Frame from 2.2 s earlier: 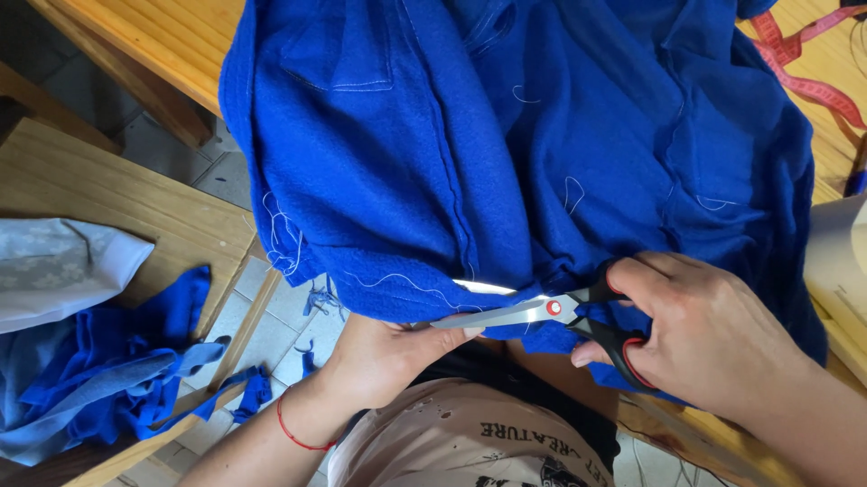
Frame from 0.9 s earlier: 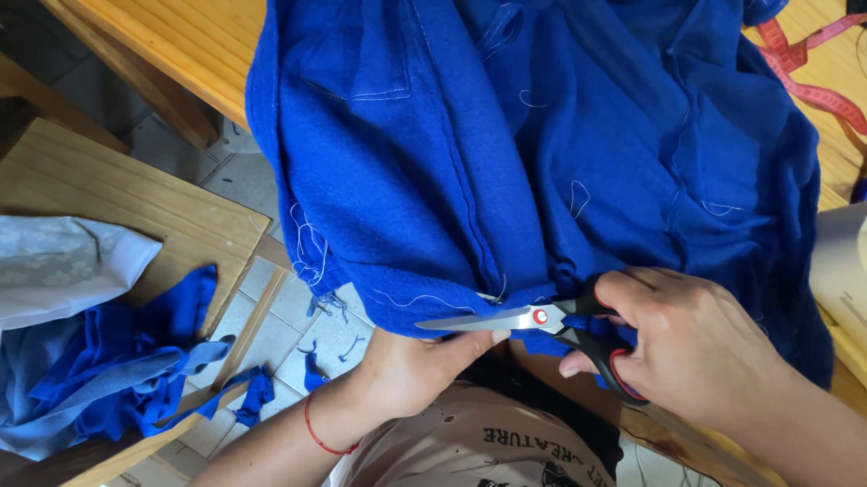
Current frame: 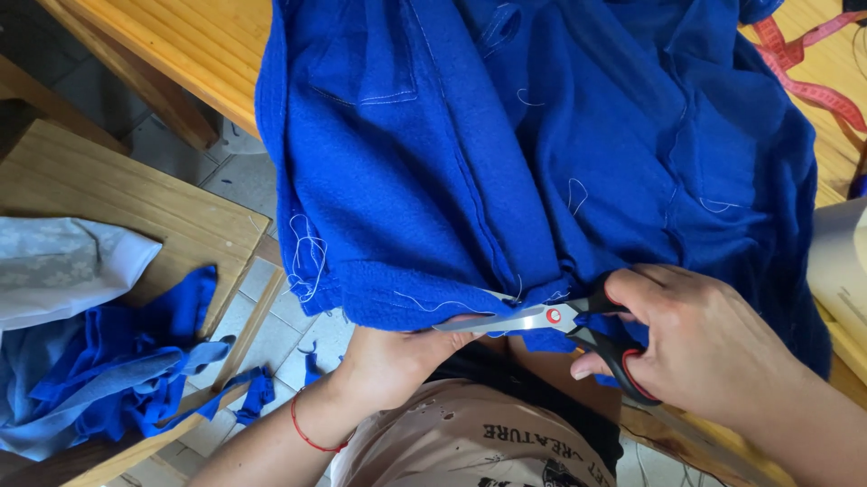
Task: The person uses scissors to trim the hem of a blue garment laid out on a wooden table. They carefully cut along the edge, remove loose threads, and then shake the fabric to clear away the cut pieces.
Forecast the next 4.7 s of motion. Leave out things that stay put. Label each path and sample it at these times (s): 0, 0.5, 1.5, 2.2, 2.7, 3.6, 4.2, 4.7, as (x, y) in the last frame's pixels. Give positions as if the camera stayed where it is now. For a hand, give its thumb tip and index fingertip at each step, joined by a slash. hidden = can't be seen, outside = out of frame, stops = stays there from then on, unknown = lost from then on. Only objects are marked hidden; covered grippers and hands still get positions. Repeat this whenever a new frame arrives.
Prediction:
scissors with black and red handles: (555, 317) (549, 320) (562, 315) (547, 316) (571, 312) (560, 312) (543, 314) (537, 316)
left hand: (483, 326)/(497, 314) (484, 324)/(489, 321) (465, 323)/(479, 315) (468, 324)/(482, 309) (341, 279)/(332, 220) (456, 320)/(457, 303) (465, 323)/(482, 312) (468, 320)/(474, 294)
right hand: (571, 379)/(624, 322) (567, 380)/(623, 325) (579, 365)/(627, 322) (564, 370)/(619, 323) (589, 352)/(640, 322) (583, 348)/(632, 320) (566, 363)/(611, 312) (563, 362)/(610, 316)

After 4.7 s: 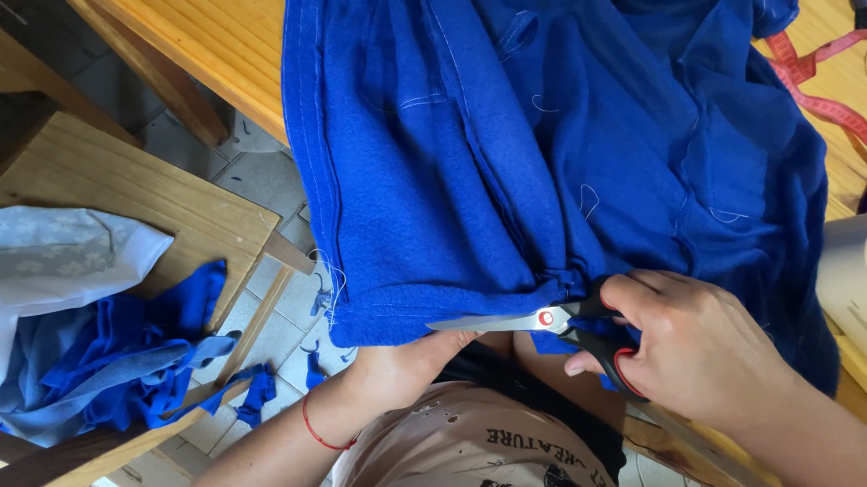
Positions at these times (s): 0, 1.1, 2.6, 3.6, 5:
scissors with black and red handles: (546, 319) (551, 318) (544, 320) (547, 318) (528, 322)
left hand: (480, 320)/(487, 295) (452, 333)/(466, 314) (446, 329)/(469, 317) (407, 366)/(442, 321) (447, 342)/(460, 331)
right hand: (572, 366)/(620, 321) (582, 356)/(626, 321) (577, 353)/(620, 323) (595, 341)/(624, 318) (565, 346)/(607, 320)

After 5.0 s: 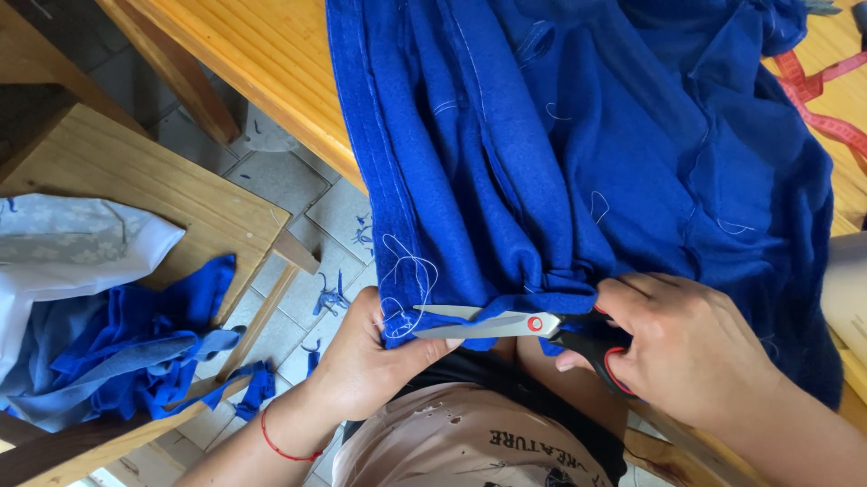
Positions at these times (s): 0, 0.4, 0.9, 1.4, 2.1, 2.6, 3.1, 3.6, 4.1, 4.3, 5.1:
scissors with black and red handles: (536, 325) (542, 323) (532, 320) (525, 320) (523, 319) (512, 326) (510, 326) (538, 275) (614, 198) (625, 199) (633, 197)
blue fleece garment: (587, 173) (586, 173) (585, 174) (586, 175) (592, 174) (597, 175) (599, 175) (594, 173) (548, 176) (556, 180) (575, 191)
thin blue fabric strip: hidden hidden hidden hidden (515, 295) (506, 299) (503, 299) (469, 296) (490, 289) stops
left hand: (461, 338)/(473, 328) (438, 333)/(421, 350) (453, 348)/(466, 340) (454, 358)/(469, 343) (460, 356)/(464, 350) (464, 356)/(462, 361) (455, 349)/(458, 332) (422, 316)/(431, 305) (311, 300)/(332, 286) (327, 238)/(325, 235) (407, 312)/(396, 283)
right hand: (572, 349)/(615, 325) (576, 352)/(619, 321) (613, 329)/(606, 303) (578, 339)/(609, 314) (564, 347)/(600, 305) (577, 339)/(593, 320) (528, 388)/(580, 321) (543, 352)/(590, 324) (599, 265)/(640, 257) (599, 255)/(644, 244) (601, 254)/(646, 240)

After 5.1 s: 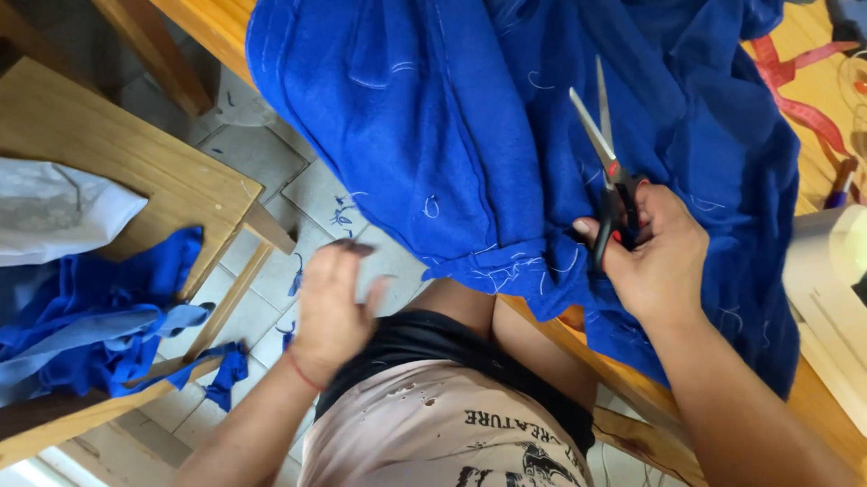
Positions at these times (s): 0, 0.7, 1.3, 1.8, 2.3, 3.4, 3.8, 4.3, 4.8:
scissors with black and red handles: (612, 169) (604, 169) (611, 161) (689, 36) (758, 0) (591, 218) (585, 228) (591, 239) (575, 239)
blue fleece garment: (555, 156) (540, 162) (552, 143) (541, 64) (563, 24) (554, 84) (548, 85) (541, 85) (541, 88)
thin blue fabric strip: (467, 257) (322, 334) hidden hidden (219, 387) stops
left hand: (384, 282)/(373, 253) (273, 371)/(282, 369) (414, 209)/(386, 120) (496, 9)/outside (464, 148)/(467, 112) (458, 247)/(449, 216) (449, 240)/(447, 245) (461, 216)/(466, 218) (455, 228)/(459, 227)
right hand: (580, 226)/(623, 212) (581, 223)/(616, 205) (594, 222)/(647, 164) (660, 93)/(714, 63) (714, 68)/(779, 12) (601, 257)/(636, 210) (612, 260)/(638, 217) (679, 257)/(669, 227) (658, 259)/(649, 228)

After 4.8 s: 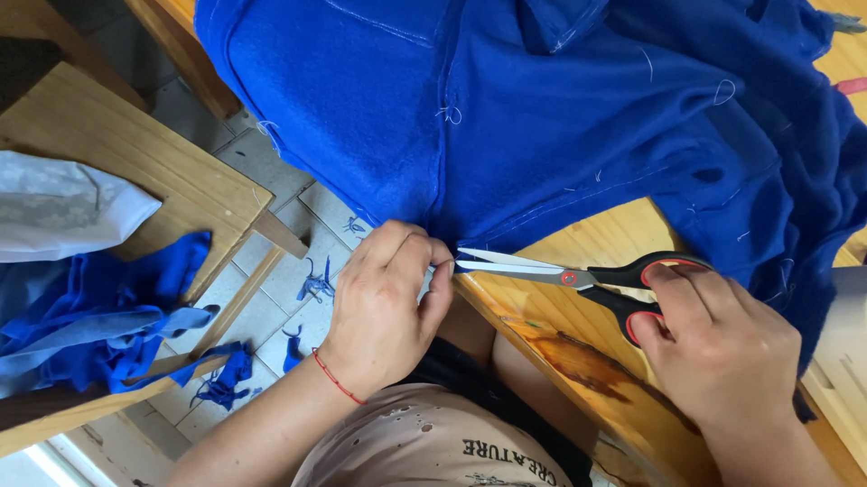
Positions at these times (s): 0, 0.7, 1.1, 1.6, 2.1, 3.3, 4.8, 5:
scissors with black and red handles: (574, 277) (602, 258) (582, 265) (573, 271) (586, 255) (599, 195) (606, 206) (605, 208)
blue fleece garment: (542, 122) (534, 120) (529, 121) (526, 122) (514, 110) (514, 110) (498, 92) (510, 91)
left hand: (439, 265)/(443, 264) (444, 314)/(408, 323) (421, 259)/(405, 271) (392, 275)/(398, 289) (360, 237)/(374, 224) (245, 149)/(229, 135) (231, 157)/(253, 145) (273, 159)/(270, 157)
right hand: (662, 307)/(654, 274) (679, 299)/(673, 271) (657, 299)/(652, 269) (653, 302)/(645, 272) (664, 287)/(657, 261) (662, 246)/(672, 207) (665, 255)/(676, 215) (665, 255)/(676, 216)

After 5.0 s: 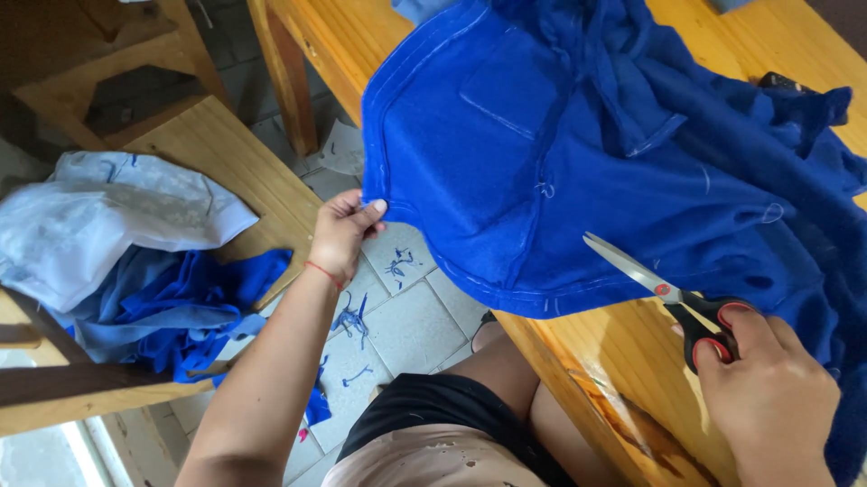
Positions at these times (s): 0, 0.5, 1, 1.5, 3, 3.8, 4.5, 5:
scissors with black and red handles: (664, 291) (507, 218) (745, 230) (629, 373) (606, 366) (604, 365) (629, 344) (649, 361)
blue fleece garment: (610, 183) (674, 191) (713, 201) (703, 231) (698, 239) stops
left hand: (382, 201)/(380, 199) (413, 179)/(426, 183) (544, 306)/(531, 320) (504, 336)/(503, 353) (509, 351)/(512, 359) (505, 358)/(505, 374) (447, 361)/(476, 335) (533, 337)/(534, 332)
right hand: (719, 342)/(731, 308) (543, 265)/(550, 229) (781, 288)/(806, 257) (726, 416)/(719, 381) (687, 410)/(692, 371) (683, 403)/(687, 367) (703, 393)/(709, 360) (737, 417)/(734, 375)

